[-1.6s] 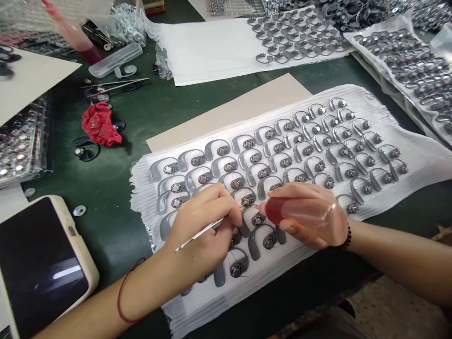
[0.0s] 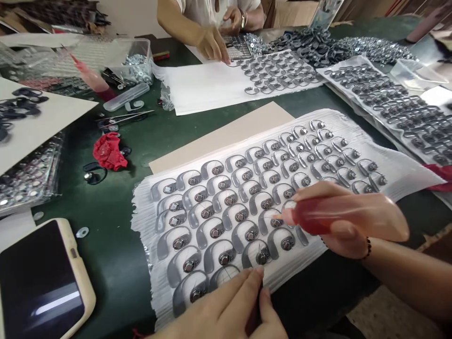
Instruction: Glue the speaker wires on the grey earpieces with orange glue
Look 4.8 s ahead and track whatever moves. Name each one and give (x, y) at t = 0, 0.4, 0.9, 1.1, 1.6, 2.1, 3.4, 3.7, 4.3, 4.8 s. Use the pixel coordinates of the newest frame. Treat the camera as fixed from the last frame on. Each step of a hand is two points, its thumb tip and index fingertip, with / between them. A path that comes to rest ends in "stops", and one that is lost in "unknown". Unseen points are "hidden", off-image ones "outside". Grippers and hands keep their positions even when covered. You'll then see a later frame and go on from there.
squeeze bottle of orange glue: (345, 216) (316, 234) (303, 247) (302, 248) (302, 250) (303, 253) (311, 253) (307, 251) (310, 249) (313, 252)
metal tweezers: (256, 306) (252, 292) (252, 291) (252, 292) (252, 293) (252, 293) (253, 293) (252, 291) (247, 282) (204, 285)
left hand: (254, 296)/(265, 298) (272, 303)/(267, 296) (266, 303)/(264, 298) (267, 305)/(265, 300) (271, 306)/(266, 298) (271, 312)/(267, 300) (273, 310)/(269, 302) (269, 306)/(267, 300) (261, 294)/(263, 298) (234, 251)/(242, 273)
right hand: (338, 236)/(298, 203) (303, 257)/(282, 224) (283, 265)/(267, 235) (284, 269)/(268, 238) (286, 272)/(267, 238) (283, 274)/(265, 234) (287, 268)/(274, 232) (282, 264)/(271, 232) (281, 266)/(273, 232) (280, 261)/(273, 234)

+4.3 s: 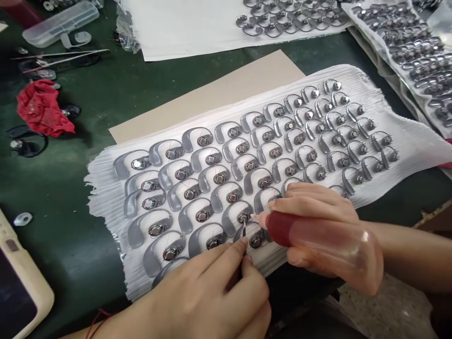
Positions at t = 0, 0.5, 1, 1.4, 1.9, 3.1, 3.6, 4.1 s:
squeeze bottle of orange glue: (321, 242) (326, 246) (327, 247) (327, 248) (324, 241) (318, 243) (335, 240) (376, 223)
metal tweezers: (237, 275) (179, 289) (176, 277) (177, 278) (176, 274) (174, 268) (175, 272) outside
left hand: (254, 292)/(255, 290) (220, 240)/(230, 267) (223, 233)/(225, 266) (222, 234)/(224, 267) (221, 233)/(225, 264) (218, 233)/(225, 262) (222, 233)/(229, 262) (255, 320)/(270, 317)
right hand: (283, 265)/(270, 218) (282, 258)/(270, 220) (286, 266)/(274, 224) (282, 265)/(273, 226) (285, 254)/(269, 222) (287, 265)/(268, 221) (300, 247)/(278, 217) (334, 230)/(306, 227)

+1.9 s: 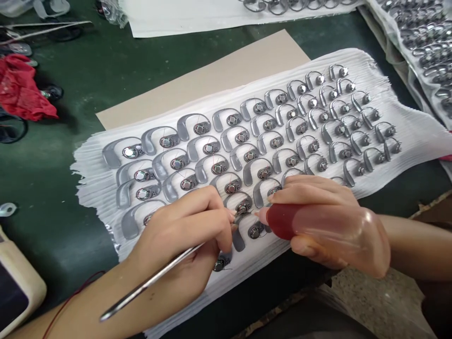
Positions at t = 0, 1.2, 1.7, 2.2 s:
squeeze bottle of orange glue: (326, 231) (320, 233) (339, 229) (390, 211)
metal tweezers: (170, 266) (169, 259) (170, 263) (256, 328)
left hand: (218, 223)/(222, 254) (215, 224)/(223, 252) (220, 224)/(226, 252) (252, 307)/(267, 304)
right hand: (286, 244)/(268, 212) (288, 255)/(267, 211) (302, 237)/(277, 207) (343, 219)/(309, 217)

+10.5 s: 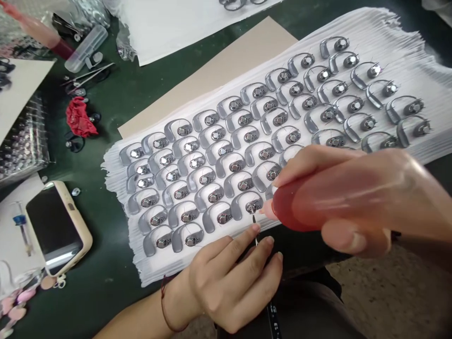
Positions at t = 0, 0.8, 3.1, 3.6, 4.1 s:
squeeze bottle of orange glue: hidden (308, 216) hidden (316, 233) (320, 231)
metal tweezers: (266, 282) (270, 289) hidden (184, 260) (183, 260)

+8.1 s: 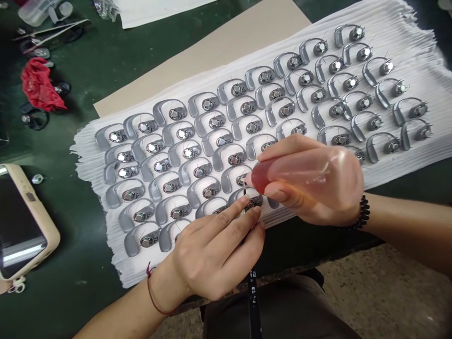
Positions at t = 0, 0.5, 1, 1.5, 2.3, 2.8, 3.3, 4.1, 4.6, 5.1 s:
squeeze bottle of orange glue: (307, 177) (311, 180) (321, 183) (318, 182) (326, 184) (328, 190) (339, 201) (320, 199) (325, 195) hidden
metal tweezers: (251, 268) (252, 270) (251, 271) (250, 271) (221, 267) (196, 247) (172, 229) (166, 221) (165, 221) (180, 254)
left hand: (249, 237)/(258, 230) (251, 238)/(259, 230) (247, 239)/(257, 231) (246, 236)/(257, 231) (236, 231)/(249, 222) unknown
right hand: (255, 193)/(264, 185) (258, 198)/(273, 185) (264, 196)/(275, 184) (264, 194)/(277, 181) (263, 212)/(272, 179) (272, 203)/(272, 184) (280, 212)/(266, 185) (260, 212)/(277, 191) (269, 229)/(272, 187) unknown

